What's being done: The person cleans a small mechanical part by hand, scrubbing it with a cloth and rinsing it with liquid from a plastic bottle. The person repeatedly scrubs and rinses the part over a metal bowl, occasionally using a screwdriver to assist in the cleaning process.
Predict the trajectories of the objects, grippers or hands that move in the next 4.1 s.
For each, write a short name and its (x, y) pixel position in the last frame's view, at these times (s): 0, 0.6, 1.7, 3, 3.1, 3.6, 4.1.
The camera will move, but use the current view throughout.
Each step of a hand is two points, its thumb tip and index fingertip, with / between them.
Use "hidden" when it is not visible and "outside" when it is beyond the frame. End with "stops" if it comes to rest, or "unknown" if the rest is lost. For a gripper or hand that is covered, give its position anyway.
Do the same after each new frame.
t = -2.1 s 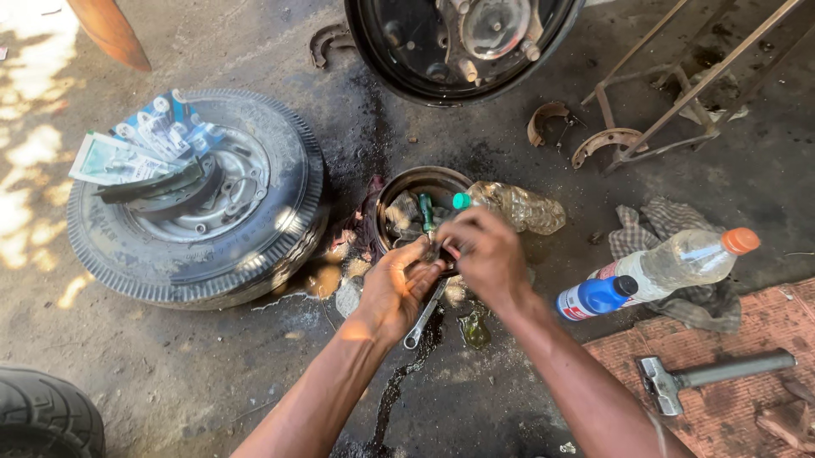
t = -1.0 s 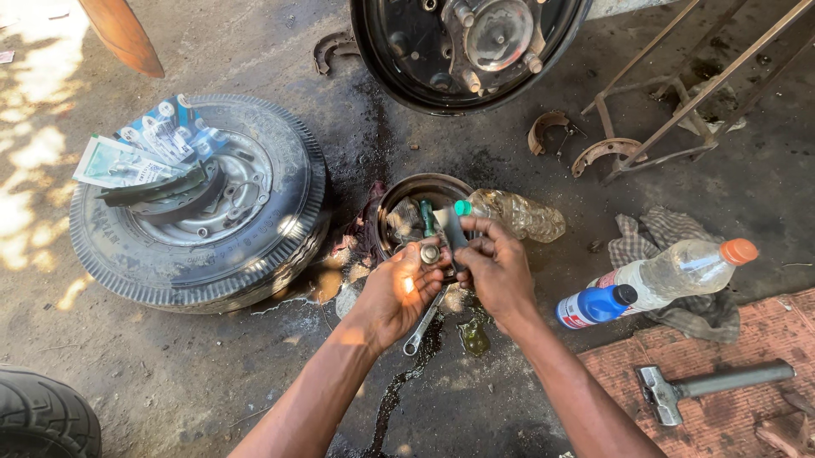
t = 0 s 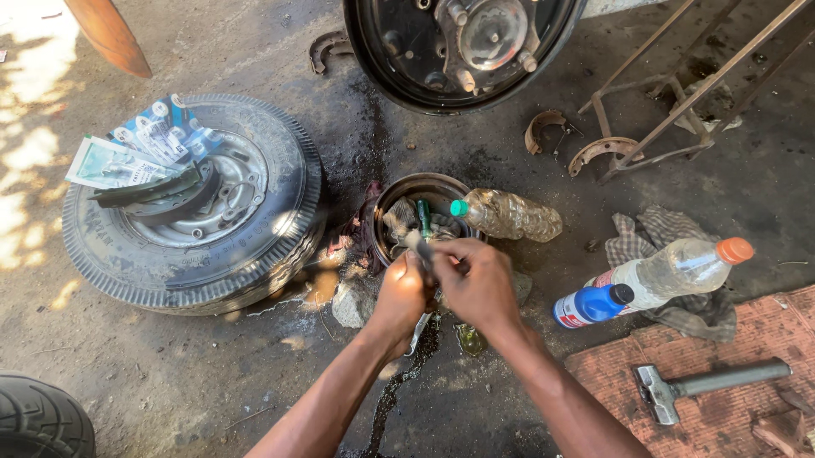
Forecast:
dark gray strip of emery cloth: (425, 258) (438, 265) (461, 269) (450, 277) (451, 274) (449, 273) (446, 286)
left hand: (413, 249)/(430, 271) (434, 271)/(447, 266) (411, 247)/(431, 271) (426, 244)/(440, 271) (422, 245)/(439, 262) (414, 240)/(431, 249) (418, 239)/(436, 262)
right hand: (438, 255)/(430, 249) (411, 270)/(421, 266) (458, 238)/(438, 237) (443, 249)/(443, 249) (441, 247)/(442, 254) (448, 243)/(445, 239) (439, 249)/(439, 250)

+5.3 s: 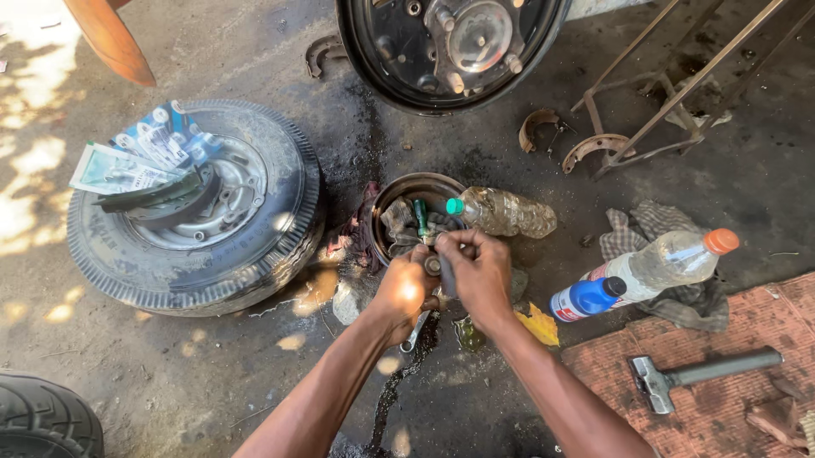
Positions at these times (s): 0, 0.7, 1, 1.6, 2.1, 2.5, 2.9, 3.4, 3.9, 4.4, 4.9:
dark gray strip of emery cloth: (447, 274) (444, 272) (441, 275) (439, 288) (450, 268) (454, 263) (446, 271) (440, 270) (435, 273) hidden hidden
left hand: (421, 242)/(438, 265) (418, 248)/(437, 268) (414, 248)/(436, 264) (414, 252)/(436, 262) (416, 254)/(432, 272) (418, 249)/(427, 272) (417, 255)/(432, 274) (417, 251)/(432, 270) (421, 261)/(431, 270) (420, 247)/(420, 291) (417, 253)/(430, 279)
right hand: (440, 244)/(441, 248) (441, 245)/(443, 249) (439, 248)/(440, 252) (437, 251)/(440, 252) (454, 236)/(451, 240) (440, 262)/(434, 252) (449, 261)/(432, 262) (453, 258)/(433, 256) (442, 251)/(430, 256) (450, 263)/(423, 267) (450, 258)/(426, 265)

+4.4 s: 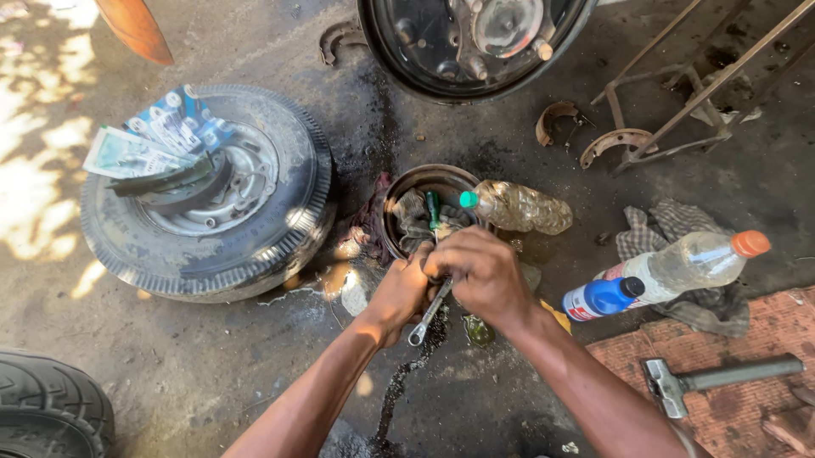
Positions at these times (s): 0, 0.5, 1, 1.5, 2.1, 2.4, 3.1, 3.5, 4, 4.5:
small metal brake piston: (437, 268) (436, 271) (427, 273) (418, 248) (429, 222) (429, 216) (428, 220) (427, 222) (450, 236) (445, 230)
dirty plastic bottle with green cap: (518, 207) (518, 207) (518, 207) (518, 207) (523, 201) (569, 167) (536, 164) (578, 147) (576, 166) (578, 164)
left hand: (431, 241)/(431, 285) (428, 247)/(442, 274) (434, 253)/(425, 276) (411, 237)/(427, 246) (424, 209)/(437, 218) (416, 192)/(439, 204) (436, 192)/(452, 210) (416, 211)/(433, 205) (446, 224)/(457, 219) (436, 220)/(440, 220)
right hand: (462, 258)/(435, 261) (463, 253)/(437, 260) (454, 258)/(433, 258) (486, 237)/(480, 229) (529, 206)/(518, 212) (569, 186)/(557, 182) (556, 175)/(554, 174) (587, 125)/(607, 108) (598, 139)/(613, 131) (603, 134)/(613, 136)

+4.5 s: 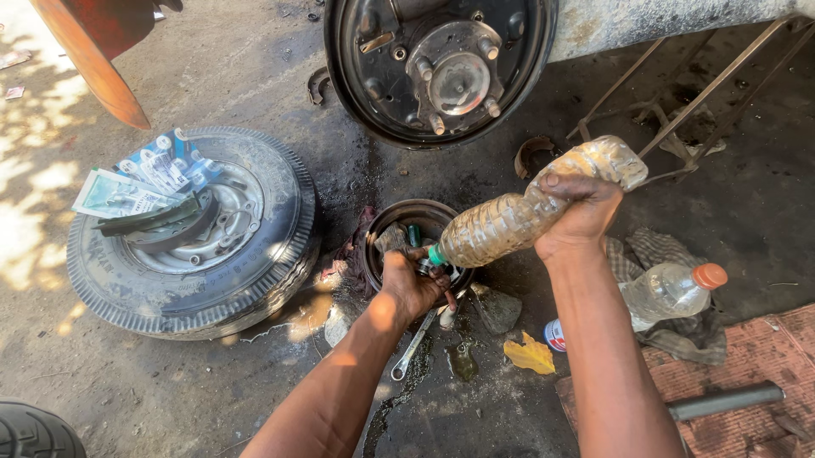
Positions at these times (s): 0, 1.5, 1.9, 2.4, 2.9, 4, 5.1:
left hand: (416, 254)/(419, 255) (426, 260)/(440, 261) (431, 256)/(439, 263) (425, 256)/(435, 257) (444, 248)/(451, 254) (427, 242)/(425, 258) (411, 224)/(449, 249)
right hand: (562, 177)/(571, 179) (568, 178)/(574, 171) (575, 176)/(580, 171) (574, 177)/(582, 169) (578, 177)/(578, 172) (569, 164)/(570, 164) (564, 160)/(573, 157)

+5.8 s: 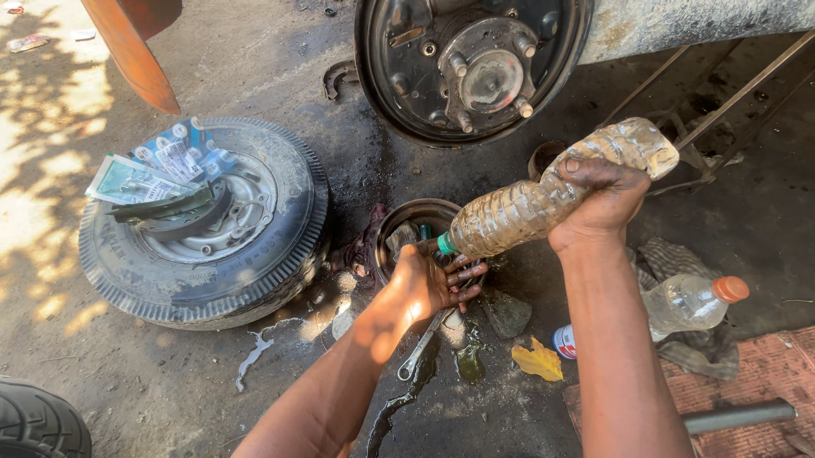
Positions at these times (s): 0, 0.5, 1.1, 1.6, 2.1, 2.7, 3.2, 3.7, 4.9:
dirty plastic bottle with green cap: (558, 193) (554, 194) (532, 208) (540, 221) (534, 229) (535, 235) (532, 239) (563, 222) (553, 227)
small greasy gray rag: (401, 239) (401, 239) (401, 239) (401, 239) (401, 239) (401, 239) (409, 238) (478, 197) (523, 255)
left hand: (434, 243)/(464, 241) (456, 262)/(464, 262) (434, 245)/(445, 214) (409, 247)/(416, 221) (262, 255)/(273, 243) (280, 251)/(273, 213) (421, 260)/(414, 252) (453, 196)/(452, 196) (440, 238)/(437, 229)
right hand: (587, 161)/(595, 152) (584, 163)/(585, 161) (601, 201)/(576, 193) (586, 232)/(567, 216) (570, 234)/(552, 219) (568, 240)/(551, 221) (563, 243)/(545, 231) (596, 228)/(575, 217) (605, 195)/(608, 204)

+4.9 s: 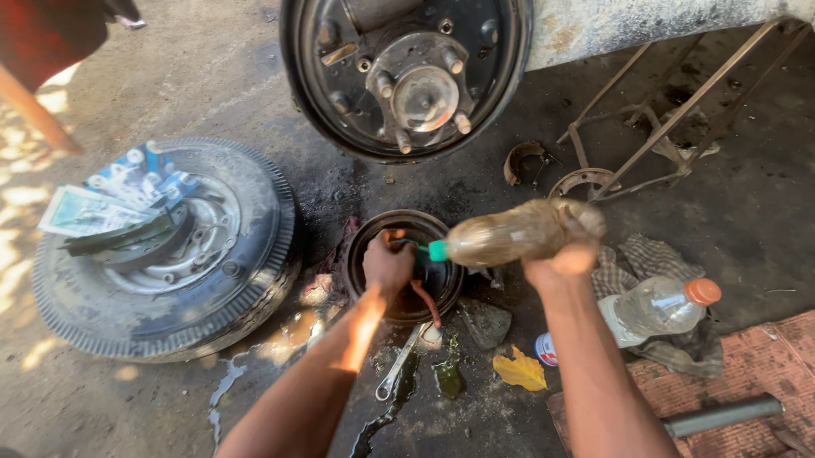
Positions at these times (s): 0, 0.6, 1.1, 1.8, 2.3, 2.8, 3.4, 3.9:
dirty plastic bottle with green cap: (520, 235) (520, 201) (512, 201) (510, 199) (503, 203) (503, 203) (509, 212) (484, 242)
left hand: (408, 251)/(406, 242) (401, 261)/(419, 259) (390, 244)/(425, 255) (406, 266)/(417, 258) (394, 248)/(415, 251) (398, 267)/(418, 267) (397, 254)/(401, 238) (377, 267)/(381, 256)
right hand: (569, 200)/(574, 209) (555, 155)/(564, 146) (543, 161)/(553, 146) (532, 158)/(546, 144) (530, 159)/(542, 149) (521, 165)/(540, 146) (591, 218)/(560, 209) (520, 261)/(509, 264)

